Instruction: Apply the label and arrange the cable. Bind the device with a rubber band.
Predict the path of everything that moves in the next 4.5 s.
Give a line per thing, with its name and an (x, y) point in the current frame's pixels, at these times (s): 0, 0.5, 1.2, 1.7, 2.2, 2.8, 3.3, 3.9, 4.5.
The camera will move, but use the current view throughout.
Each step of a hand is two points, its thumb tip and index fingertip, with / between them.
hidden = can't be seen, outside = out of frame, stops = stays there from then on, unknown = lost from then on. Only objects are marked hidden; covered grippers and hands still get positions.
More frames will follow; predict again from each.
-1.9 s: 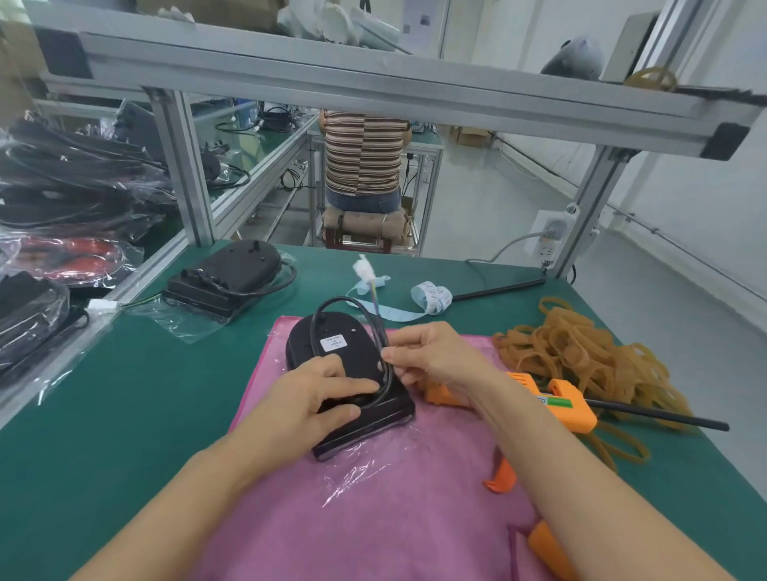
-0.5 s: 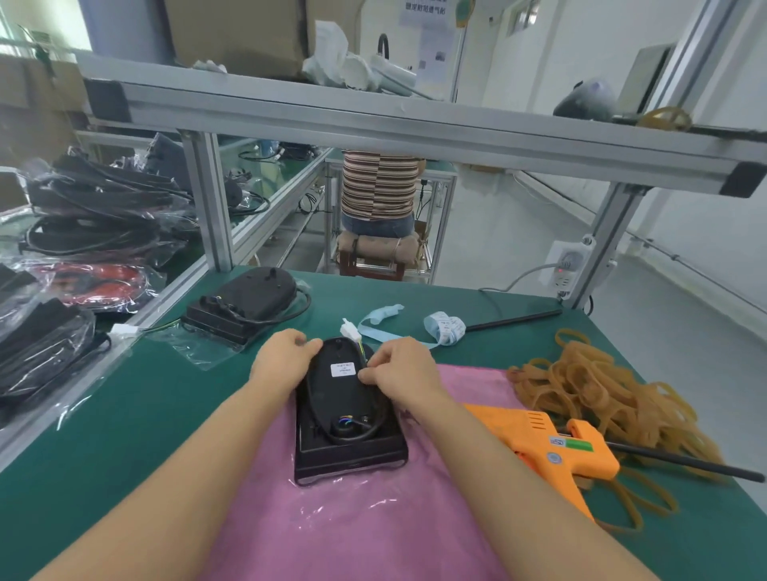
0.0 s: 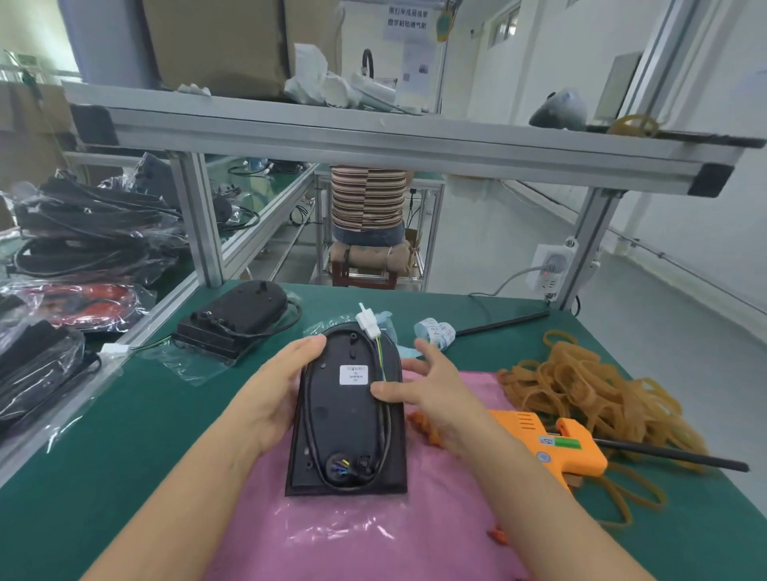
black device with cable: (348, 413) (375, 465) (362, 470) (350, 473) (365, 467) (369, 442) (368, 448) (375, 437) (368, 435)
tan rubber band: hidden hidden hidden hidden (435, 319) (400, 363) (397, 379) (358, 380) (366, 401)
left hand: (327, 342)/(336, 346) (374, 386)/(395, 398) (362, 402)/(376, 407) (335, 392)/(362, 401) (358, 393)/(379, 388) (359, 374)/(368, 348) (404, 357)/(383, 351) (299, 368)/(303, 347) (361, 411)/(358, 389)
right hand: (371, 392)/(410, 340) (408, 416)/(406, 394) (545, 362)/(536, 368) (396, 389)/(411, 382) (415, 337)/(409, 298) (376, 388)/(377, 370) (372, 399)/(370, 378) (379, 392)/(376, 348) (376, 365)/(386, 341)

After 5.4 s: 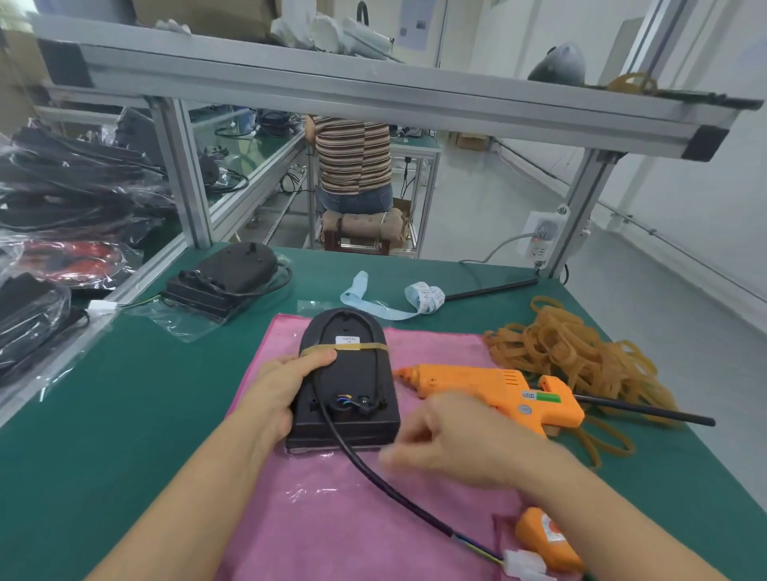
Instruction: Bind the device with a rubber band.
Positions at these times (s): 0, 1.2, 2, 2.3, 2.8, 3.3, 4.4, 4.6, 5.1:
black device with cable: (344, 379) (342, 374) (346, 378) (353, 384) (356, 387) (357, 387) (349, 388) stops
left hand: (338, 358)/(339, 359) (329, 392)/(332, 357) (362, 427)/(326, 352) (369, 434)/(345, 360) (372, 432)/(355, 360) (372, 437)/(349, 359) (373, 409)/(342, 362) (373, 423)/(343, 367) (369, 440)/(342, 362)
right hand: (381, 456)/(418, 467) (360, 381)/(374, 359) (360, 382)/(358, 372) (370, 386)/(364, 383) (391, 353)/(437, 388) (531, 343)/(525, 342) (426, 412)/(431, 464) (390, 396)/(422, 439) (379, 385)/(374, 417)

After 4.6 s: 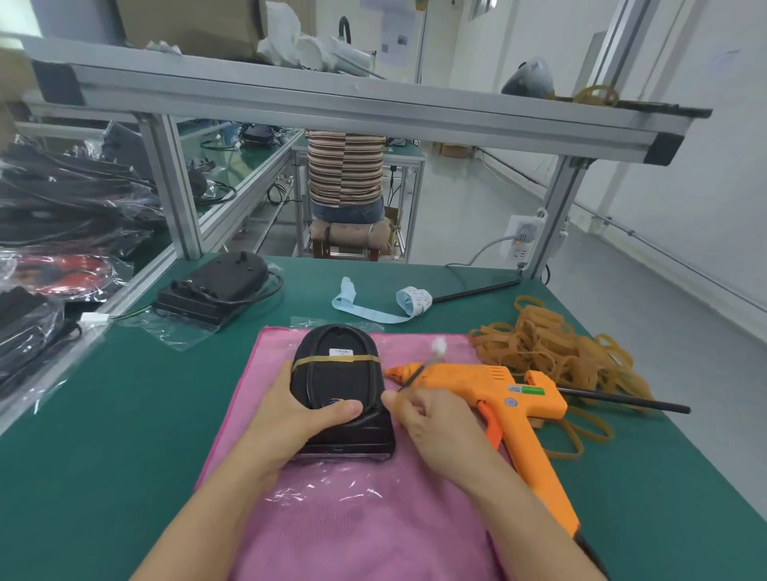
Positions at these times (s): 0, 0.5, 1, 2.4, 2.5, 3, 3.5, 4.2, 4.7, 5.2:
black device with cable: (340, 389) (343, 386) (347, 373) (367, 328) (374, 329) (394, 340) (380, 350) (389, 337) (373, 370) (353, 377)
tan rubber band: hidden hidden hidden (348, 366) (352, 367) (375, 364) (362, 358) (377, 348) (362, 360) (353, 371)
left hand: (366, 419)/(335, 367) (362, 433)/(334, 361) (365, 423)/(340, 344) (337, 388)/(339, 340) (334, 395)/(353, 339) (318, 364)/(340, 353) (299, 382)/(330, 366) (325, 403)/(352, 418) (310, 376)/(320, 368) (335, 382)/(338, 356)
right hand: (382, 392)/(413, 431) (371, 383)/(366, 415) (358, 388)/(340, 397) (371, 348)/(372, 346) (380, 351)/(383, 350) (399, 357)/(397, 356) (392, 367)/(398, 372) (412, 354)/(418, 362) (396, 379)/(385, 373) (368, 384)/(368, 395)

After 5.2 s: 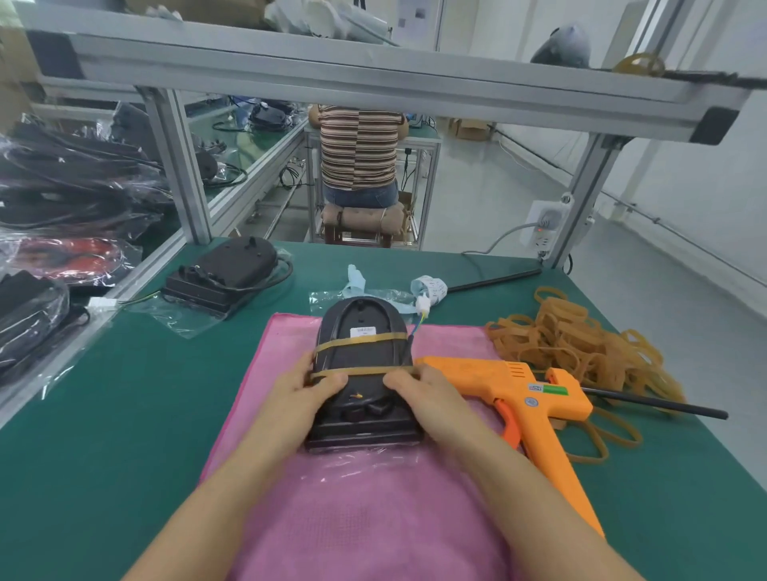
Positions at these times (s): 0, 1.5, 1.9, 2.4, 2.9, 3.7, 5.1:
black device with cable: (363, 371) (365, 379) (351, 387) (350, 390) (347, 389) (348, 393) (358, 402)
tan rubber band: (363, 370) (354, 399) stops
left hand: (345, 376)/(348, 348) (345, 437)/(352, 428) (366, 410)/(357, 418) (364, 408)/(363, 423) (352, 442)/(362, 427) (337, 429)/(332, 410) (361, 443)/(376, 448)
right hand: (380, 378)/(379, 390) (397, 393)/(401, 402) (370, 390)/(389, 398) (375, 427)/(369, 414) (381, 422)/(375, 425) (366, 434)/(380, 420) (399, 423)/(398, 433)

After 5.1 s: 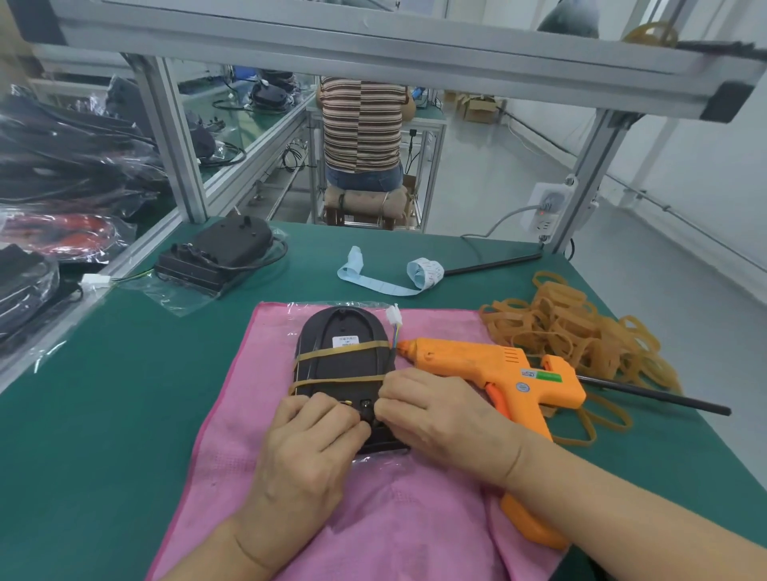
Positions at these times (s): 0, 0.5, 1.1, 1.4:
black device with cable: (345, 380) (345, 382) (350, 347) (363, 330)
left hand: (348, 420)/(362, 426) (319, 409)/(306, 369) (336, 403)/(317, 343) (349, 409)/(349, 340)
right hand: (385, 402)/(385, 411) (368, 396)/(391, 400) (379, 387)/(374, 369) (390, 387)/(388, 346)

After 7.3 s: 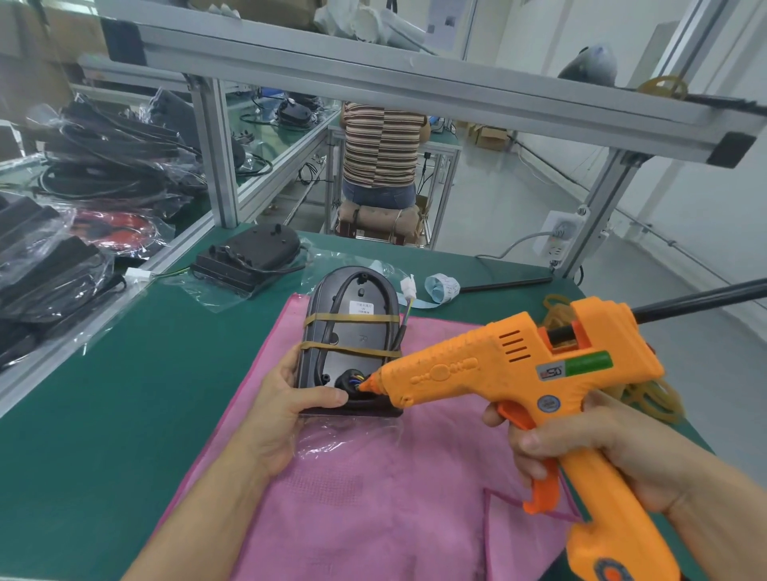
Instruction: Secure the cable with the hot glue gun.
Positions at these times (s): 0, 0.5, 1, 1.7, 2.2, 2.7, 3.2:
black device with cable: (352, 343) (342, 324) (345, 325) (340, 325) (302, 312) (337, 309) (178, 256)
orange hot glue gun: (530, 377) (529, 339) (527, 329) (522, 339) (494, 348) (463, 370) (449, 371)
left hand: (347, 409)/(340, 345) (337, 386)/(340, 333) (341, 382)/(341, 331) (338, 386)/(334, 331) (309, 362)/(298, 322) (334, 368)/(332, 318) (194, 293)/(179, 267)
right hand: (511, 439)/(483, 429) (498, 402)/(473, 391) (515, 401)/(477, 382) (499, 397)/(470, 393) (471, 363)/(456, 378) (455, 367)/(488, 396) (226, 257)/(210, 263)

